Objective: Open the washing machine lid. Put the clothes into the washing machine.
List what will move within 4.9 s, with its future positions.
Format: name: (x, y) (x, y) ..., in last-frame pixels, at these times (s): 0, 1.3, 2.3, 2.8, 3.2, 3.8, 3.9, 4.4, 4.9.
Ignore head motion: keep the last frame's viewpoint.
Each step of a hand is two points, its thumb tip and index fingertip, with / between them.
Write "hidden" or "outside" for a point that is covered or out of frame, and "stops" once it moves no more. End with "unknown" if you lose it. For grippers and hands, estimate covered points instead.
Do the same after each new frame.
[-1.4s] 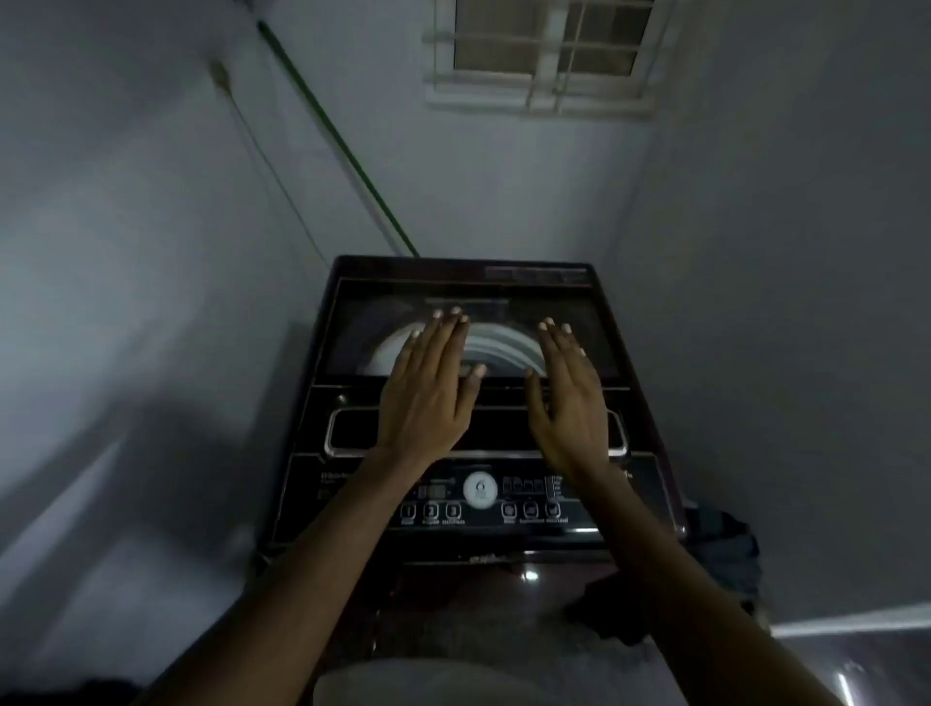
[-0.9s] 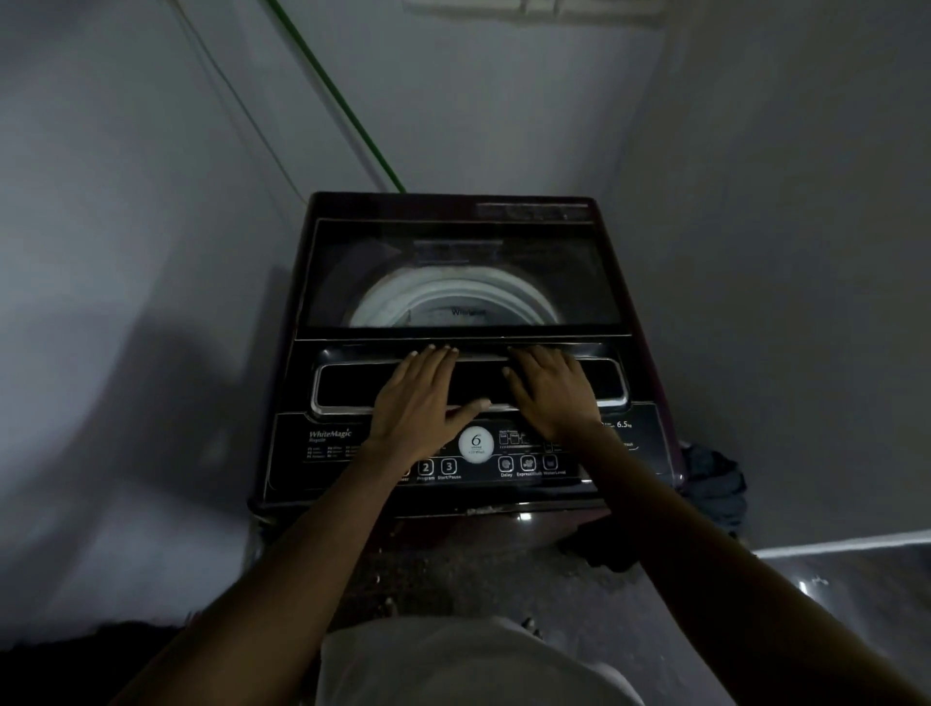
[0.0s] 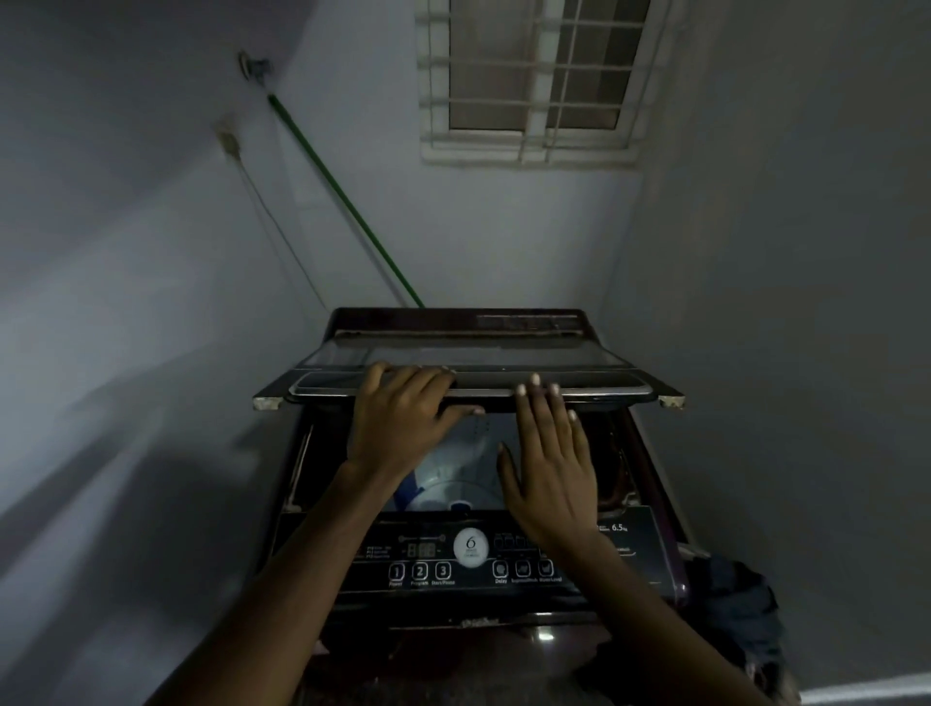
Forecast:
glass washing machine lid: (468, 364) (466, 220) (532, 239) stops
blue striped garment: (735, 609) (735, 609) (735, 609) (735, 609) (735, 609) (735, 609) (735, 609) (741, 607) (830, 580)
left hand: (474, 398)/(441, 375) (466, 204)/(447, 128) (485, 221)/(480, 181) (723, 368)/(709, 328) (838, 492)/(813, 446) (783, 562)/(766, 529) (772, 571)/(755, 541) (734, 615)/(715, 579) (840, 604)/(798, 557)
right hand: (509, 446)/(529, 389) (493, 209)/(498, 131) (539, 220)/(557, 176) (747, 379)/(769, 323) (846, 497)/(864, 444) (833, 595)/(835, 548) (822, 604)/(822, 558) (775, 619)/(772, 612) (880, 596)/(863, 577)

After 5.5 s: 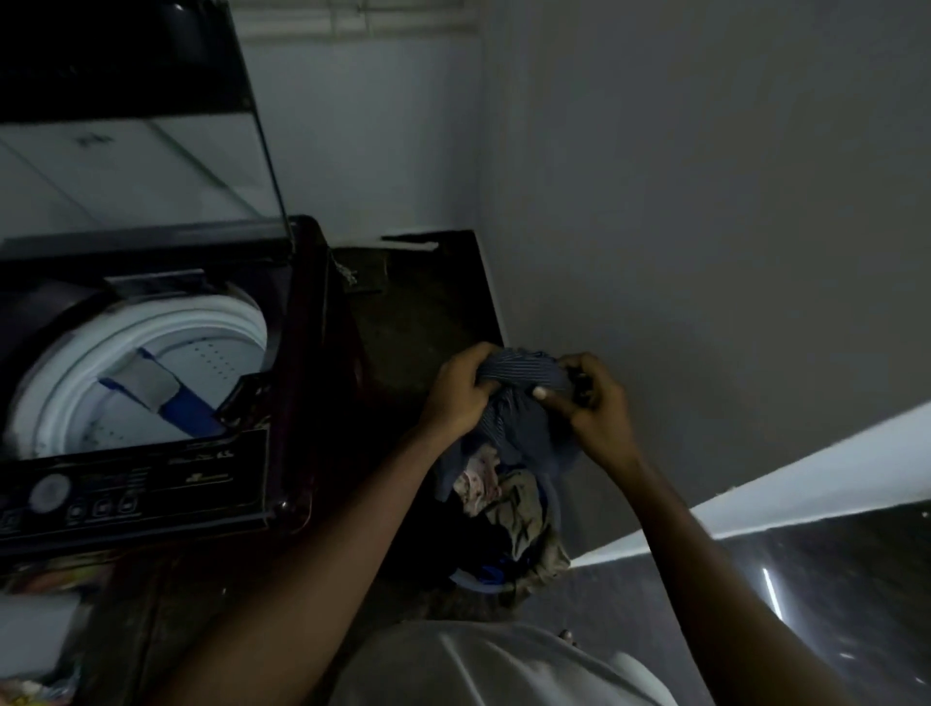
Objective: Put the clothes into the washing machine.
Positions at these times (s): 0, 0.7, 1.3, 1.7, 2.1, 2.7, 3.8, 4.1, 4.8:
blue striped garment: (518, 415) (498, 368) (467, 322) (450, 265) (489, 345) (451, 243) (370, 254) (317, 260) (130, 243)
left hand: (489, 382)/(503, 362) (428, 372)/(458, 327) (465, 265)/(442, 234) (409, 197)/(404, 173) (403, 319)/(374, 308) (480, 332)/(444, 297) (308, 268)/(306, 222) (264, 227)/(254, 206) (15, 205)/(30, 183)
right hand: (537, 386)/(550, 374) (544, 327)/(524, 318) (486, 278)/(488, 231) (473, 341)/(470, 314) (501, 241)/(495, 223) (449, 137)/(395, 81) (364, 183)/(370, 120) (304, 195)/(318, 162) (78, 182)/(105, 155)

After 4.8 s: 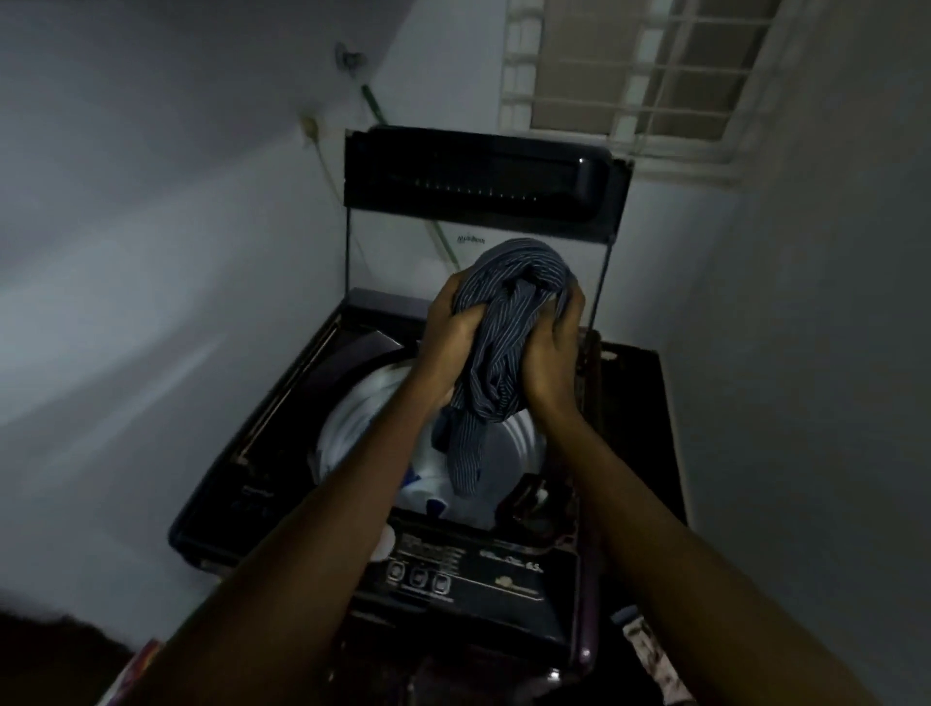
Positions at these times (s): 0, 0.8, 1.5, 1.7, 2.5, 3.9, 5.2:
blue striped garment: (505, 332) (460, 496) (460, 496) hidden hidden hidden hidden
dark navy garment: (614, 690) (614, 690) (614, 690) (614, 690) (614, 690) outside (919, 642)
left hand: (498, 303)/(491, 279) (439, 409)/(443, 378) (650, 513)/(644, 475) (719, 594)/(712, 549) (704, 702)/(690, 657) outside/(775, 651) outside
right hand: (552, 294)/(564, 272) (489, 431)/(504, 405) (708, 542)/(698, 525) (775, 613)/(757, 593) outside/(742, 703) outside/(853, 691) outside

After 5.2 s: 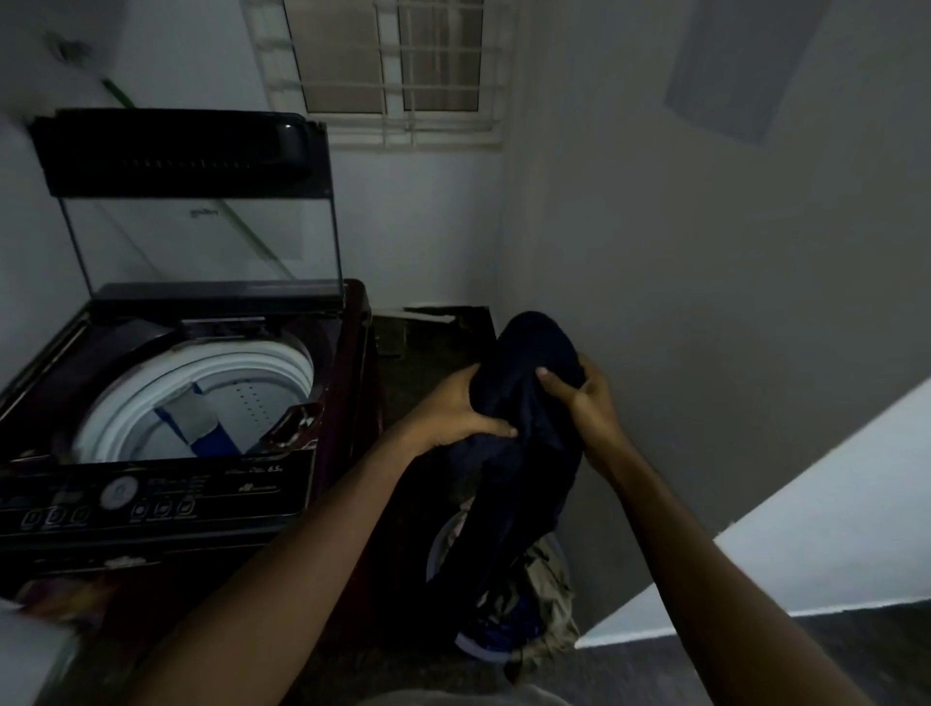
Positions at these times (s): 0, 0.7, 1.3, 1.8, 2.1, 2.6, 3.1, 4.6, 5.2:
dark navy garment: (521, 429) (514, 334) (538, 341) (507, 357) (469, 325) (488, 341) (470, 380) (219, 315) (198, 359)
left hand: (516, 435)/(513, 378) (478, 240)/(499, 218) (426, 415)/(405, 360) (520, 425)/(480, 332) (507, 418)/(433, 337) (421, 348)/(415, 313) (437, 340)/(444, 306) (139, 209)/(176, 222) (114, 274)/(170, 291)
right hand: (538, 369)/(543, 353) (482, 447)/(521, 384) (565, 307)/(552, 294) (525, 269)/(503, 253) (490, 230)/(482, 221) (603, 327)/(595, 322) (453, 390)/(485, 321) (178, 235)/(221, 219) (159, 300)/(206, 292)

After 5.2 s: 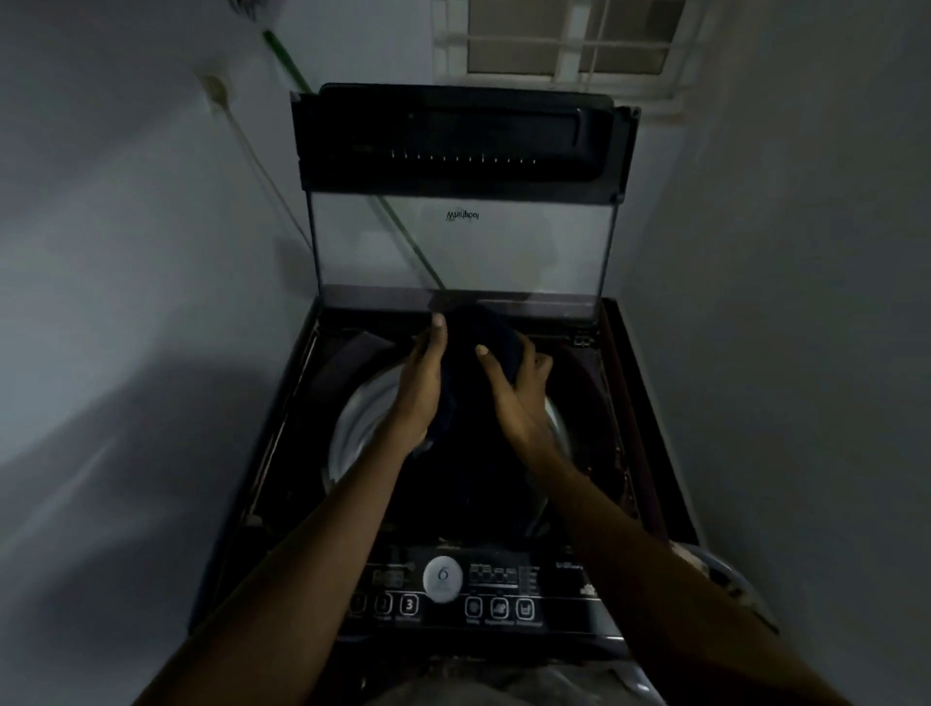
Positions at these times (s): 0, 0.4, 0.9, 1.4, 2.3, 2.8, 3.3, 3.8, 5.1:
dark navy garment: (468, 400) (464, 487) stops
pink striped patterned garment: (670, 607) (670, 607) (670, 607) (670, 607) (670, 607) (680, 604) (690, 599) (814, 606) (895, 514)
left hand: (445, 317)/(458, 324) (426, 375)/(424, 384) (544, 402)/(539, 409) (771, 501)/(759, 501) (760, 597)/(743, 584) unknown
right hand: (482, 348)/(508, 330) (492, 399)/(492, 402) (612, 386)/(616, 430) (841, 500)/(838, 549) (847, 616)/(836, 615) unknown

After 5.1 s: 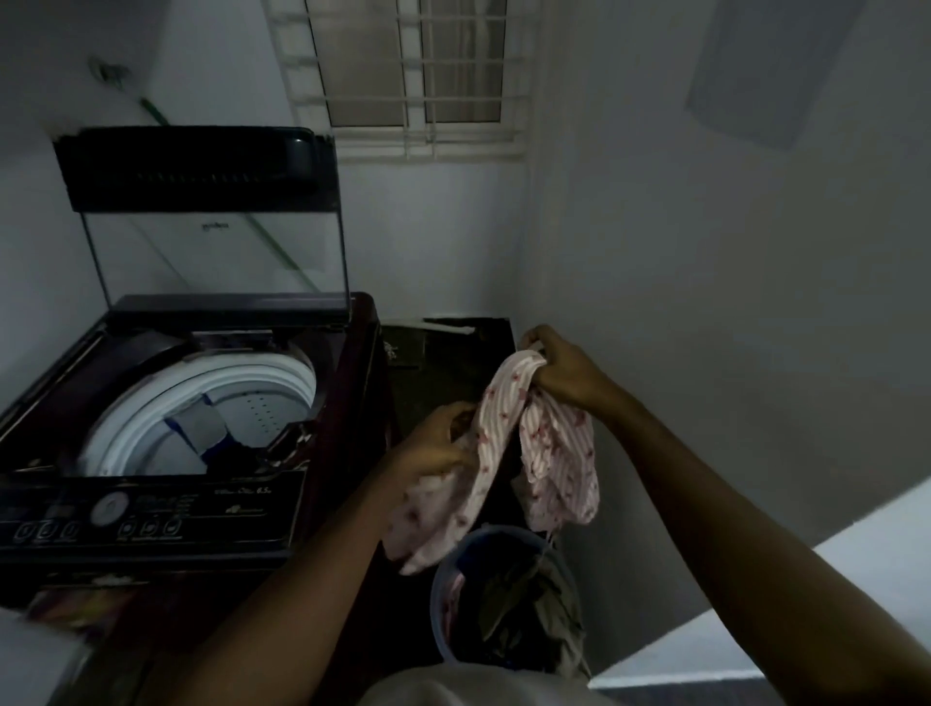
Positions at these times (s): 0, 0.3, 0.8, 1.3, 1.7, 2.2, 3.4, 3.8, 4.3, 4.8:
pink striped patterned garment: (509, 437) (514, 411) (509, 391) (482, 415) (499, 392) (437, 335) (281, 362) (262, 450) stops
left hand: (477, 467)/(478, 416) (513, 488)/(518, 422) (499, 444)/(491, 418) (493, 387)/(478, 350) (506, 345)/(490, 302) (391, 276)/(412, 279) (179, 305)/(203, 304) (182, 347)/(196, 352) (243, 371)/(252, 360) (385, 445)/(391, 428)
right hand: (525, 368)/(522, 349) (497, 318)/(477, 309) (562, 287)/(550, 265) (573, 448)/(566, 389) (498, 380)/(515, 335) (419, 286)/(431, 282) (221, 298)/(239, 296) (229, 341)/(274, 343) (290, 371)/(305, 376) (432, 458)/(444, 446)

